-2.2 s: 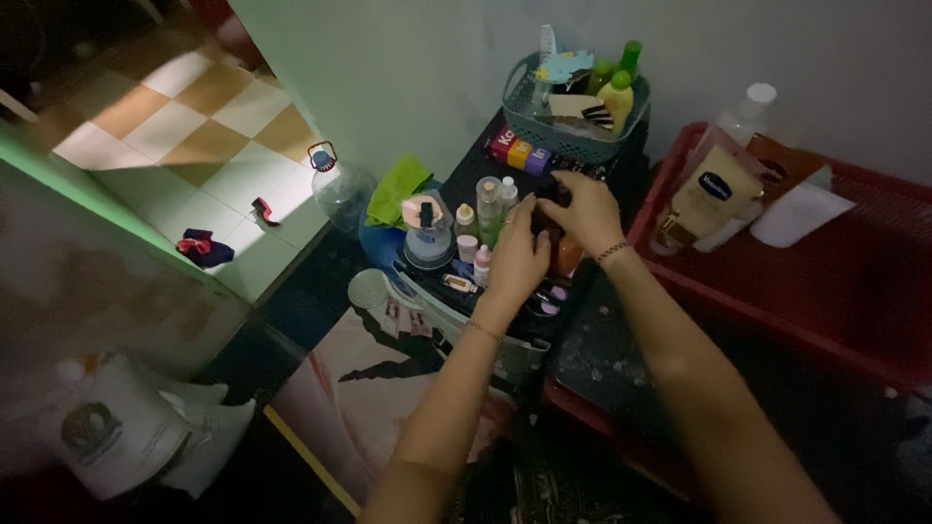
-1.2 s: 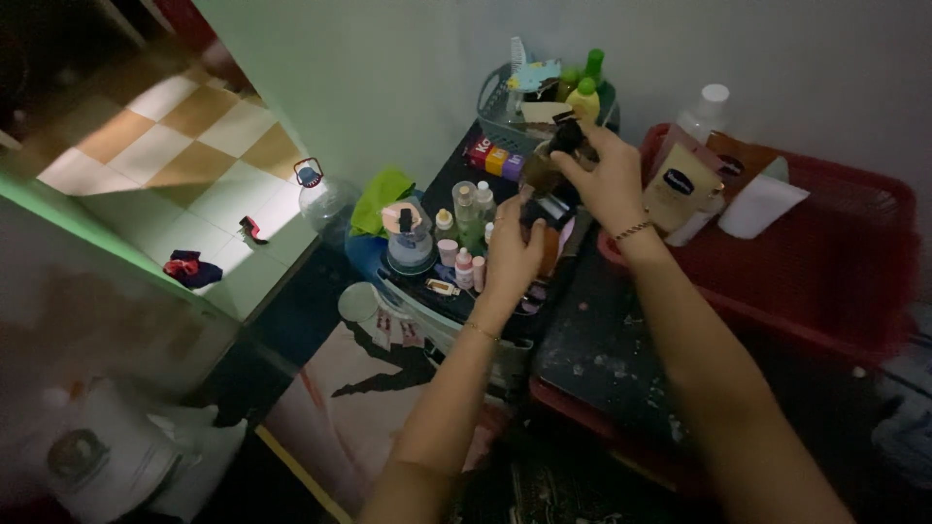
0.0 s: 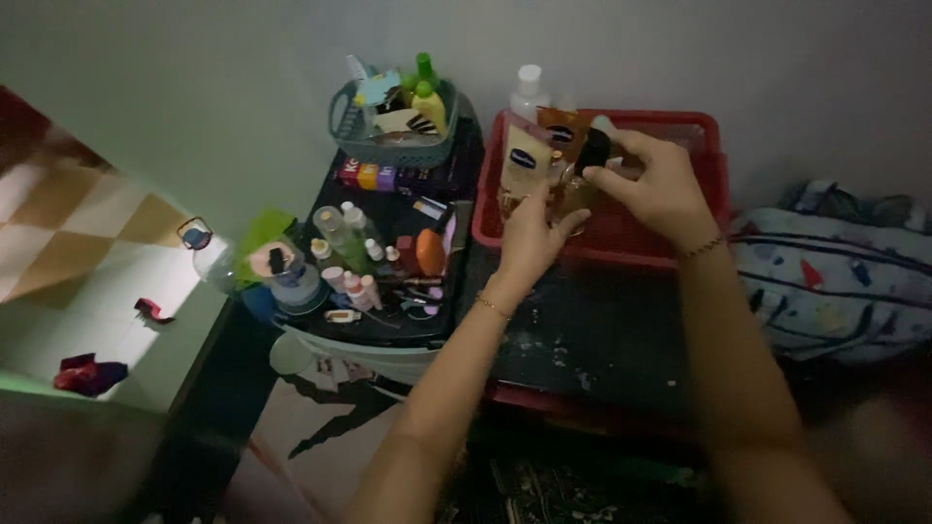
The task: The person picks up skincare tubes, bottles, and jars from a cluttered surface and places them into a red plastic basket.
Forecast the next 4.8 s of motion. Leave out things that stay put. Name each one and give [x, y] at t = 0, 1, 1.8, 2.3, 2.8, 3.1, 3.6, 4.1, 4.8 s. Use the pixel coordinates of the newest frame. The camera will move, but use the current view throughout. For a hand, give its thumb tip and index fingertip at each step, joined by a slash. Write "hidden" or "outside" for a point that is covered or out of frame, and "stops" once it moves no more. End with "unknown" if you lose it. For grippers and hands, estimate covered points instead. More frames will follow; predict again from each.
brown bottle with black cap: [580, 182] [611, 196] [589, 183] stops
left hand: [587, 213]/[560, 178] [604, 212]/[590, 191] [586, 212]/[576, 199] [588, 220]/[574, 203] [591, 208]/[578, 181] [556, 205]/[550, 175] [419, 214]/[407, 189] [320, 238]/[306, 219] [330, 235]/[298, 217]
right hand: [589, 173]/[596, 134] [609, 207]/[627, 176] [585, 198]/[601, 171] [584, 202]/[597, 175] [601, 177]/[616, 158] [582, 165]/[585, 151] [435, 188]/[435, 169] [361, 215]/[356, 188] [343, 225]/[330, 197]

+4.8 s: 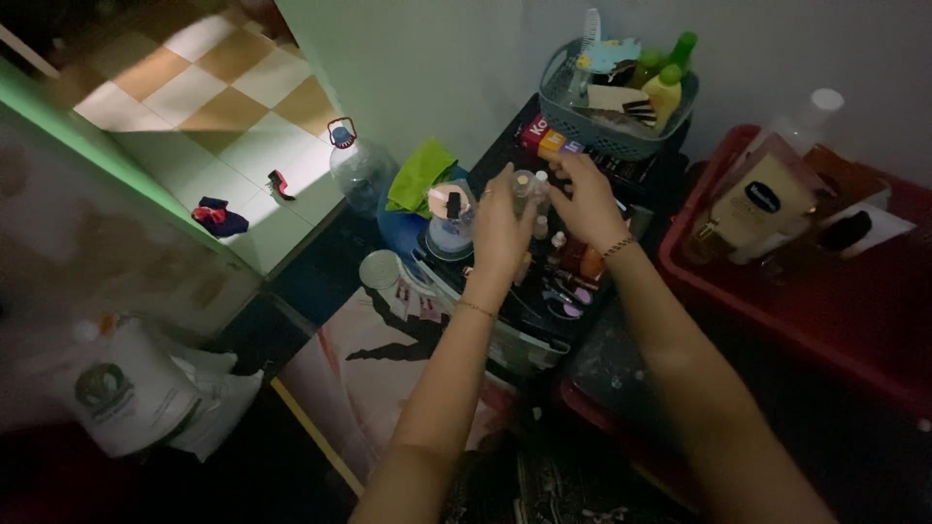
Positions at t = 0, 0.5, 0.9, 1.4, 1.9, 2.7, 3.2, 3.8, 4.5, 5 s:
green mist bottle with clear cap: [520, 199] [522, 194] [526, 159] [627, 171] [820, 218] outside [918, 226] [885, 209] [894, 211] [902, 195]
left hand: [536, 197]/[509, 164] [533, 190]/[515, 158] [556, 155]/[525, 114] [684, 151]/[648, 91] [846, 224]/[836, 176] outside outside/[930, 233] [910, 280]/[900, 222] [919, 290]/[905, 262] outside
right hand: [545, 188]/[545, 153] [554, 183]/[560, 151] [563, 175]/[569, 131] [644, 200]/[657, 146] [844, 251]/[882, 200] outside outside [908, 212]/outside [911, 217]/outside outside

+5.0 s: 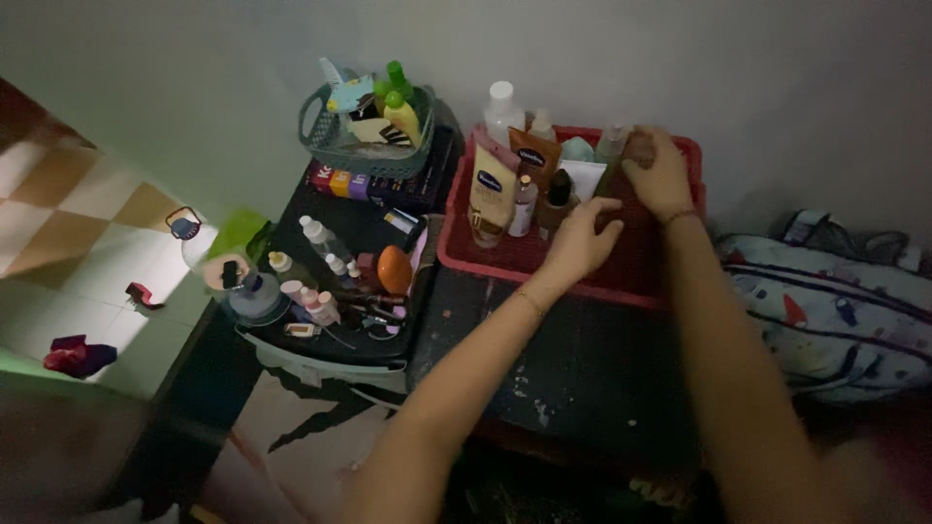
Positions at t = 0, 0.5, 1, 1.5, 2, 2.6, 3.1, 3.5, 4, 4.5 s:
clear spray bottle with white nozzle: [323, 240] [323, 240] [323, 240] [323, 240] [313, 238] [305, 232] [299, 207] [367, 215] [503, 228] [630, 243]
left hand: [620, 222]/[618, 200] [498, 225]/[496, 200] [342, 244]/[335, 221] [303, 267]/[259, 241] [313, 260]/[282, 233] [307, 253]/[284, 221] [300, 230]/[265, 199] [371, 241]/[353, 206] [509, 254]/[496, 218] [627, 262]/[623, 227]
right hand: [626, 162]/[636, 131] [562, 168]/[566, 135] [378, 198]/[371, 173] [311, 239]/[310, 206] [296, 240]/[294, 217] [286, 227]/[285, 212] [269, 199]/[268, 167] [347, 208]/[348, 165] [496, 232]/[519, 195] [634, 233]/[654, 210]

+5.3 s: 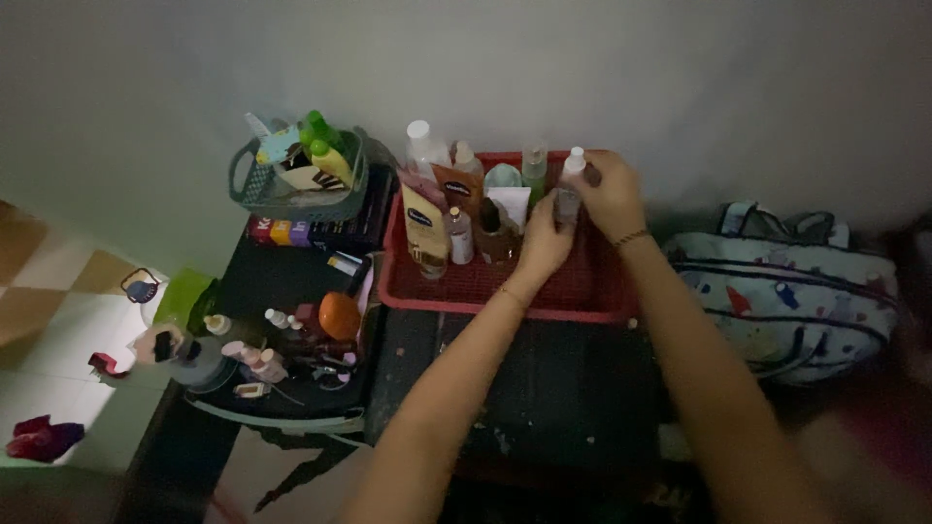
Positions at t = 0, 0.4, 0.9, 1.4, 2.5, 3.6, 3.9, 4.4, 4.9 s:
clear spray bottle with white nozzle: [569, 191] [561, 188] [557, 190] [553, 179] stops
dropper bottle with yellow tip: [229, 330] [229, 330] [229, 330] [229, 330] [229, 330] [229, 330] [229, 330] [214, 326] [215, 308]
left hand: [569, 219]/[555, 188] [574, 216]/[559, 189] [568, 220]/[553, 197] [571, 220]/[565, 193] [326, 294]/[311, 257] [202, 363]/[185, 341] [199, 362]/[181, 340] [203, 360]/[163, 338] [207, 360]/[173, 334]
right hand: [566, 174]/[577, 154] [557, 175]/[566, 162] [552, 176]/[561, 158] [553, 170]/[561, 151] [337, 261]/[341, 234] [187, 328]/[185, 299] [189, 329]/[181, 299] [192, 332]/[177, 312] [191, 311]/[180, 296]

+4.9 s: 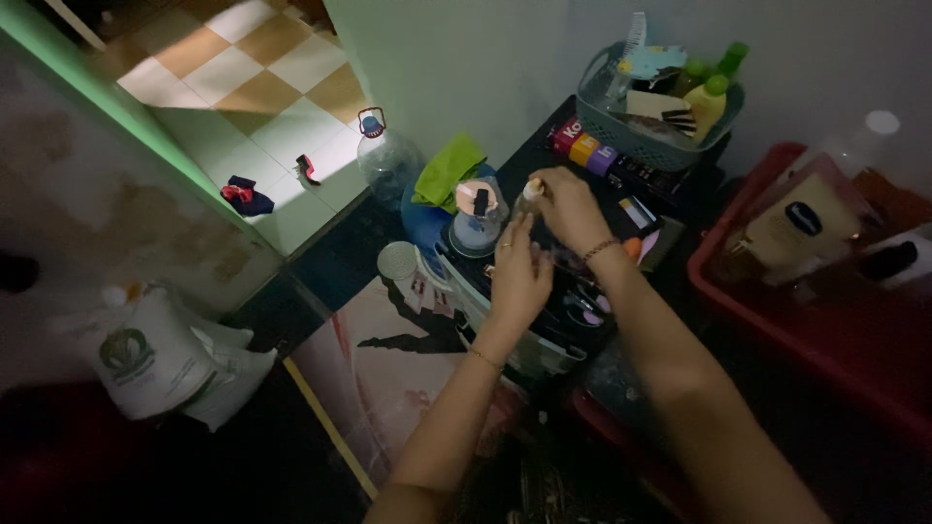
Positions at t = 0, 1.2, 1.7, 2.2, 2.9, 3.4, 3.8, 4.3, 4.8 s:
dropper bottle with yellow tip: [527, 201] [839, 259] outside outside [919, 292] [914, 291] [931, 291] outside outside
left hand: [545, 253]/[528, 213] [871, 304]/[847, 251] outside outside [904, 348]/[905, 286] [901, 352]/[908, 289] outside outside [717, 321]/[722, 297]
right hand: [536, 197]/[533, 178] [910, 283]/outside outside outside outside outside outside outside [800, 321]/[793, 302]

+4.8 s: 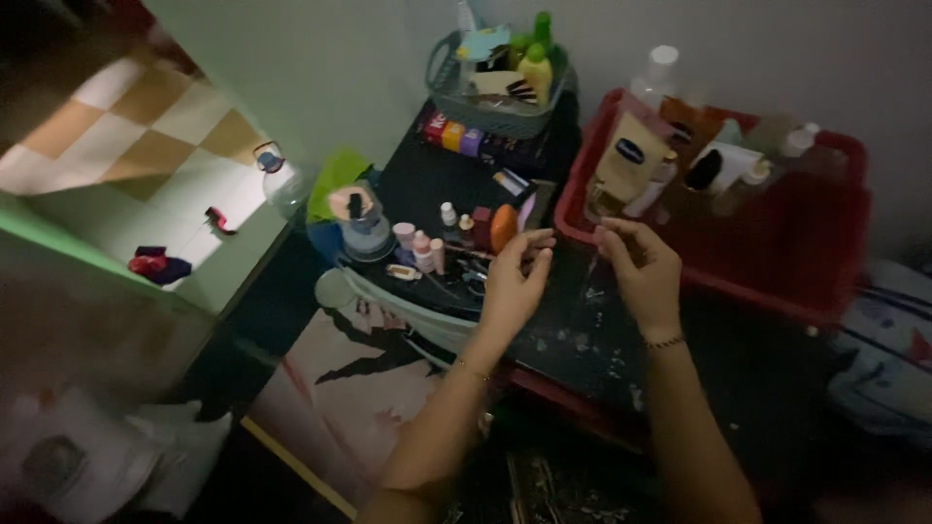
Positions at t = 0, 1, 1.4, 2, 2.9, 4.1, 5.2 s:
round orange compact: [504, 229] [502, 233] [503, 234] [512, 233] [697, 211] [708, 217] hidden
left hand: [547, 251]/[549, 230] [492, 266]/[484, 241] [497, 266]/[486, 241] [502, 262]/[490, 235] [677, 243]/[673, 199] [710, 247]/[703, 225] [659, 221]/[661, 198]
right hand: [608, 234]/[603, 221] [510, 222]/[494, 195] [507, 245]/[494, 210] [511, 244]/[505, 217] [703, 216]/[732, 185] [724, 220]/[736, 204] [693, 193]/[704, 178]

